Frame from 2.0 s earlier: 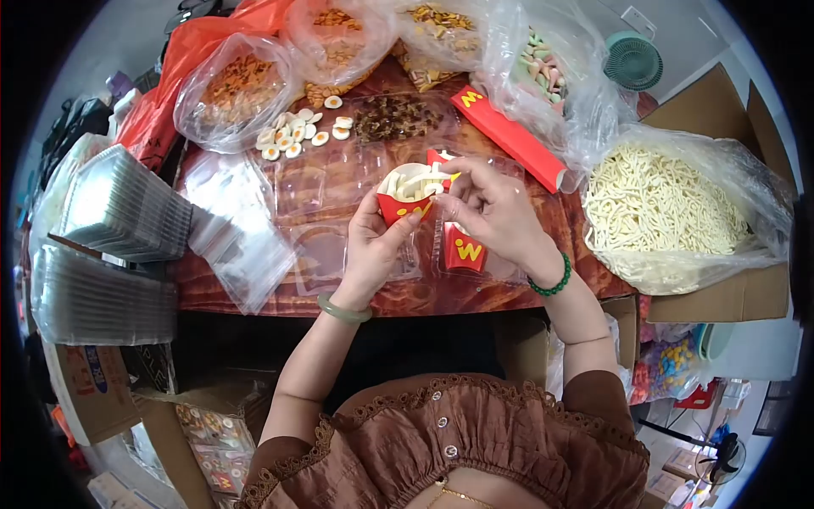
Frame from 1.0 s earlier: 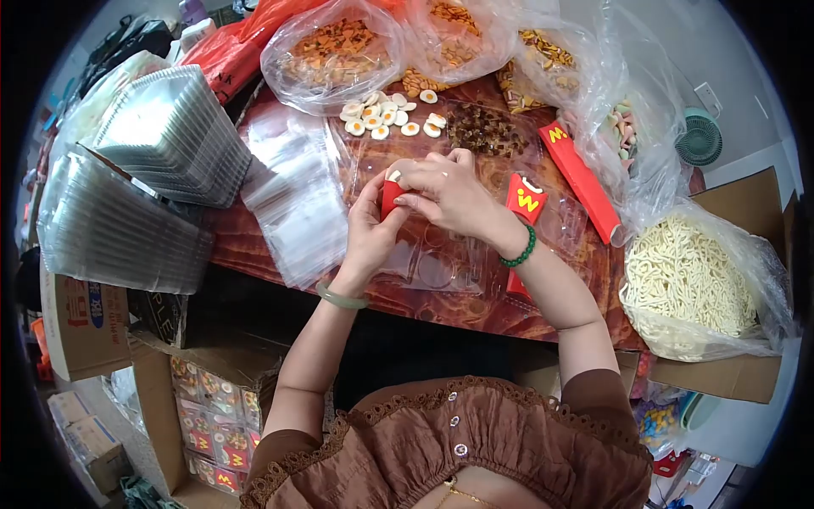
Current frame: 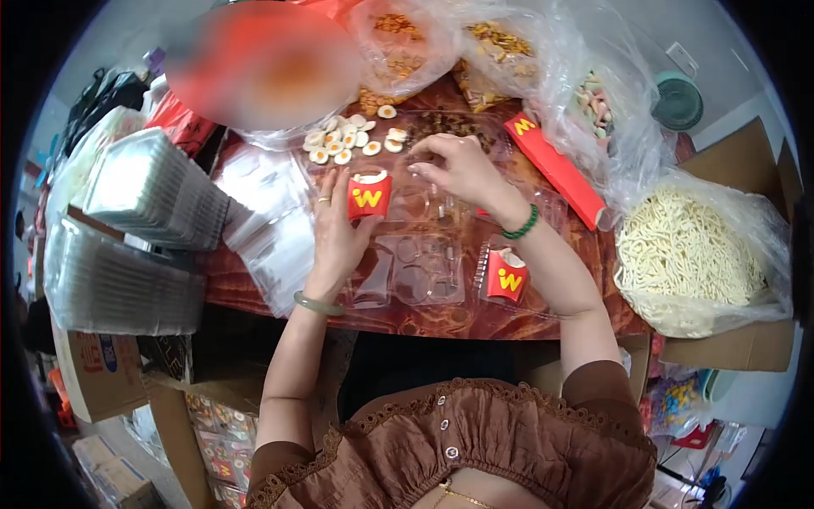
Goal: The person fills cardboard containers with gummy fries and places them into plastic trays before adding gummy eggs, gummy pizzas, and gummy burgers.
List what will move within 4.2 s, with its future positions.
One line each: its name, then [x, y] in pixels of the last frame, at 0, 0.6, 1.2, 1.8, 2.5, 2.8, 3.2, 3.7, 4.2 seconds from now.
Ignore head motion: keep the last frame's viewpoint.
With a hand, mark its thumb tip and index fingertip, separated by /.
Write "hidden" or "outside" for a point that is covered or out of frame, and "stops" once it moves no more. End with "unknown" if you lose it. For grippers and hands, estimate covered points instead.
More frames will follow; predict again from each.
red fry carton: hidden hidden hidden hidden [607, 223] [613, 230] [640, 216] [627, 231] [638, 264]
stack of red fry cartons: [556, 169] [563, 171] [556, 172] [561, 171] [572, 180] [566, 172] [574, 176] stops
left hand: [370, 216]/[345, 170] [592, 225]/[621, 207] [581, 231]/[609, 207] [586, 227]/[613, 203] [591, 235]/[620, 213] [586, 230]/[613, 206] [640, 224]/[637, 214] [626, 234]/[625, 222] [637, 268]/[636, 257]
right hand: [419, 167]/[418, 151] [596, 227]/[596, 224] [596, 230]/[594, 229] [608, 241]/[605, 239] [606, 241]/[606, 239] [616, 257]/[617, 255] [662, 252]/[664, 240] [648, 250]/[649, 244] [666, 248]/[670, 241]

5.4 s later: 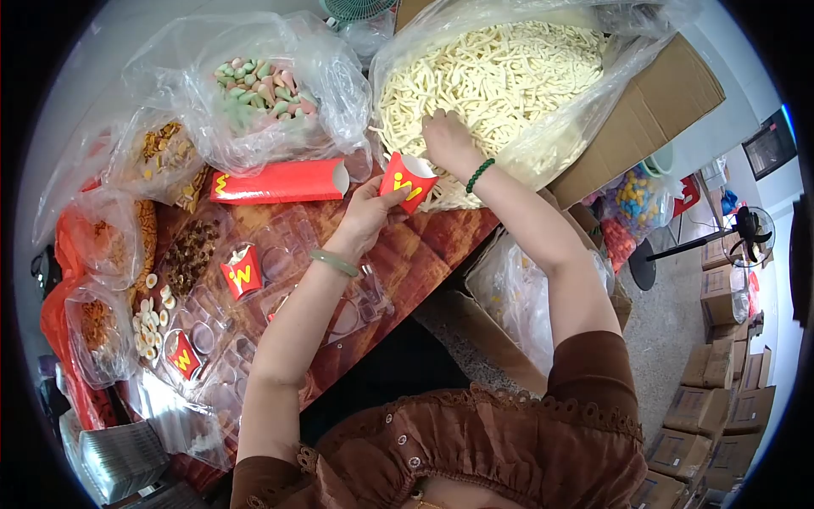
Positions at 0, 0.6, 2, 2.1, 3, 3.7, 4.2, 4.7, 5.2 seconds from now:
red fry carton: [408, 182] [424, 151] [418, 149] [414, 155] [403, 170] [379, 198] [293, 245] [226, 338] [203, 406]
handful of gummy fries: hidden [451, 89] [422, 127] [419, 132] [405, 149] [380, 175] [285, 222] [212, 325] [187, 398]
left hand: [407, 186]/[406, 179] [426, 157]/[423, 150] [424, 153]/[419, 137] [423, 156]/[418, 137] [404, 182]/[400, 155] [379, 210]/[375, 185] [303, 260]/[286, 234] [231, 351]/[206, 331] [209, 412]/[189, 402]
right hand: [433, 136]/[433, 128] [436, 107]/[449, 92] [427, 125]/[422, 119] [425, 140]/[422, 136] [421, 135]/[418, 123] [430, 89]/[433, 66] [297, 255]/[283, 248] [220, 348]/[204, 348] [198, 425]/[186, 423]

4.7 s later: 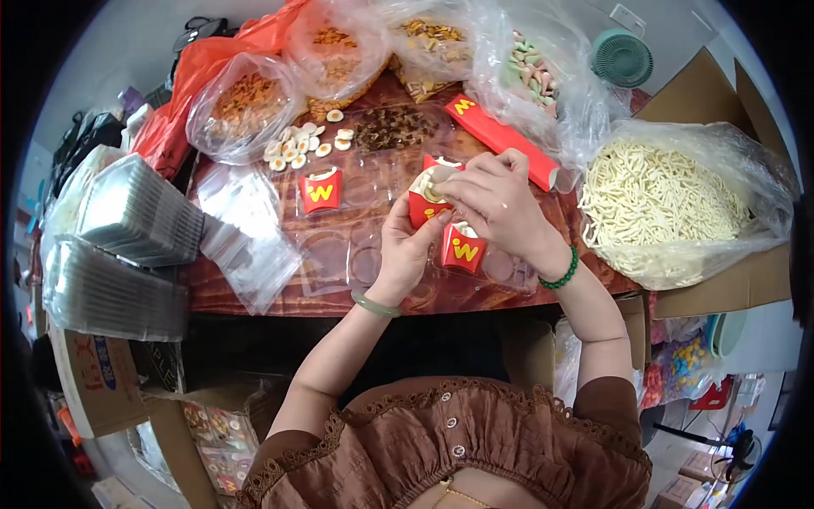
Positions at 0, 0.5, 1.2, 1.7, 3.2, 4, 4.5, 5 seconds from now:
red fry carton: [429, 204] [315, 240] [333, 258] stops
handful of gummy fries: [431, 185] [315, 219] [331, 239] stops
gummy fried egg: hidden hidden hidden [345, 141] [332, 153] [350, 167] stops
gummy fried egg: hidden hidden hidden hidden [309, 149] [347, 181] [367, 231] [369, 231]
gummy fried egg: hidden hidden hidden hidden hidden [310, 193] [323, 219] [317, 203]
left hand: [443, 214]/[430, 183] [335, 247]/[317, 223] [335, 275]/[284, 239] [320, 147]/[319, 131] [296, 148]/[307, 148] [316, 186]/[322, 185] [318, 213]/[332, 208] [318, 198]/[327, 193]
right hand: [456, 202]/[448, 189] [323, 246]/[314, 234] [328, 194]/[328, 183] [344, 143]/[337, 127] [337, 142]/[333, 138] [344, 181]/[345, 174] [375, 236]/[368, 228] [335, 149]/[328, 144]

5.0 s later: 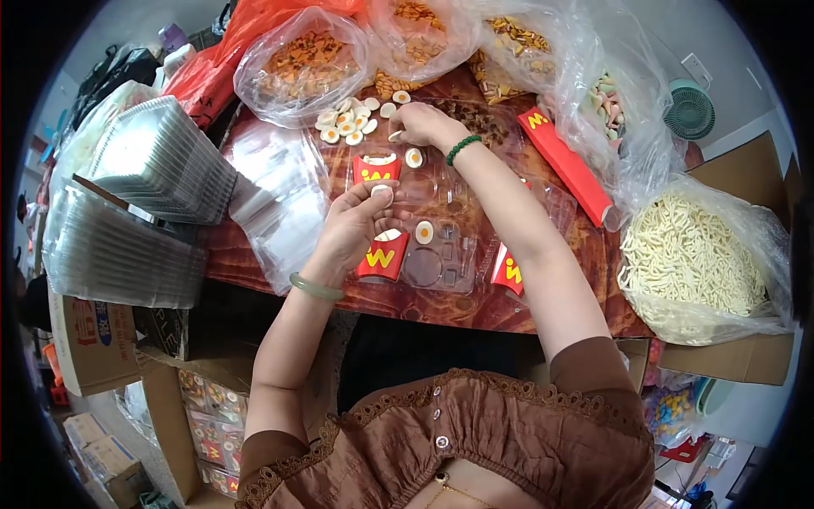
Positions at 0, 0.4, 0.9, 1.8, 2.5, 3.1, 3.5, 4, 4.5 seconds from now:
gummy fried egg: [396, 135] [529, 155] [539, 189] [535, 182] stops
gummy fried egg: [382, 195] [430, 216] [513, 261] [564, 251] [548, 262] hidden hidden hidden [551, 252]
left hand: [385, 190]/[394, 186] [431, 211]/[440, 210] [523, 263]/[522, 259] [543, 285]/[543, 259] [525, 313]/[537, 309] [521, 304]/[529, 293] [522, 304]/[530, 294] [528, 302]/[536, 290] [496, 269]/[502, 246]
right hand: [400, 134]/[392, 127] [534, 160]/[530, 148] [555, 199]/[552, 193] [575, 264]/[576, 255] [558, 259]/[560, 252] [535, 260]/[533, 252] [520, 264]/[522, 272] [531, 257]/[529, 262] [486, 193]/[483, 185]

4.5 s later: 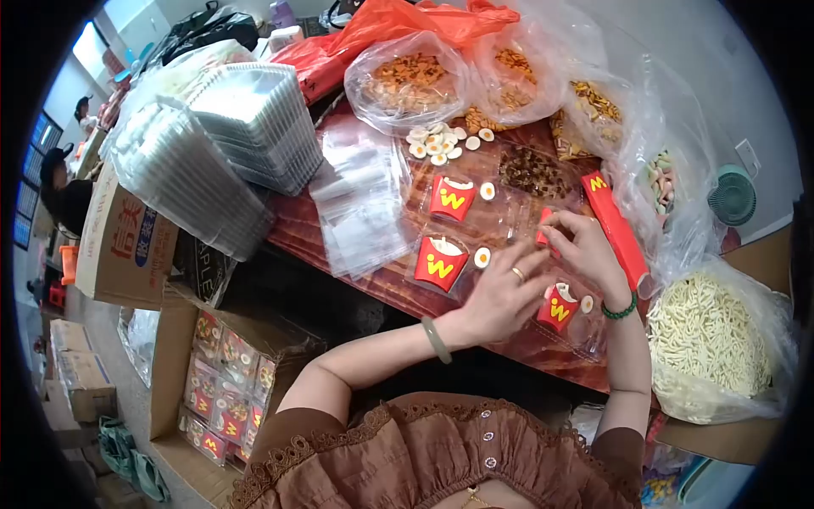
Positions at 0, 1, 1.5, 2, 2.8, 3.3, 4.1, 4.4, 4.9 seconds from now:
handful of gummy pizza slices: hidden hidden [429, 76] [415, 69] [415, 151] [413, 196] stops
gummy pizza slice: hidden hidden hidden hidden [461, 141] [488, 209] hidden hidden hidden
gummy pizza slice: hidden hidden hidden hidden hidden hidden [427, 188] [430, 179] [480, 210]
left hand: [541, 298]/[552, 278] [427, 82]/[417, 75] [430, 79]/[421, 63] [399, 54]/[410, 51] [407, 129]/[423, 128] [407, 171]/[421, 172] stops
right hand: [547, 232]/[545, 226] [529, 199]/[523, 191] [526, 208]/[520, 202] [509, 205]/[502, 202] [469, 152]/[470, 147] [487, 209]/[495, 209] [435, 187]/[437, 177] [440, 183]/[441, 175] [485, 205]/[489, 201]

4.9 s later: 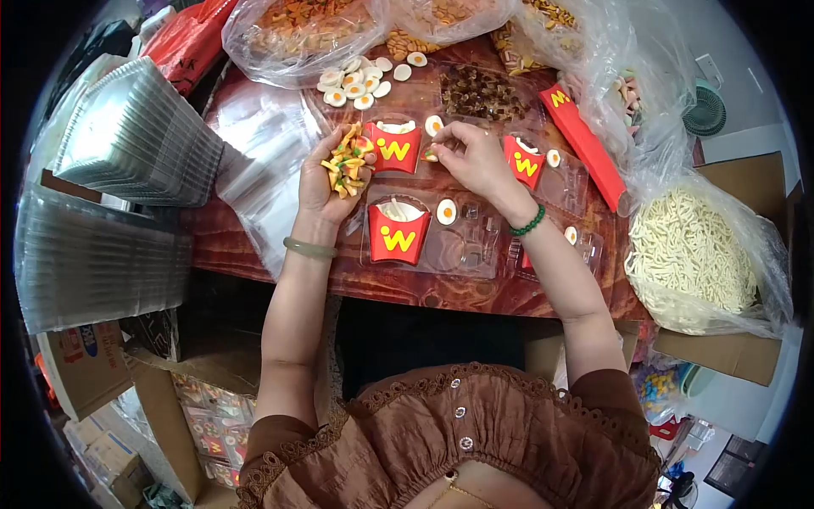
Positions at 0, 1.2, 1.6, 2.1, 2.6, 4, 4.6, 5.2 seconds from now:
handful of gummy pizza slices: [347, 162] [346, 167] [347, 166] [346, 167] [354, 167] [322, 171] [411, 212] [377, 227]
gummy pizza slice: hidden hidden hidden hidden [377, 147] [716, 398] hidden hidden
left hand: [334, 132]/[352, 126] [335, 135]/[352, 131] [336, 136]/[351, 132] [334, 136]/[349, 132] [339, 136]/[357, 129] [316, 153]/[339, 130] [403, 193]/[426, 161] [365, 177]/[403, 176]
right hand: [436, 147]/[440, 141] [441, 170]/[442, 161] [452, 160]/[446, 151] [449, 166]/[450, 159] [383, 149]/[382, 148] [712, 402]/[717, 405] [624, 346]/[620, 340] [437, 168]/[426, 165]

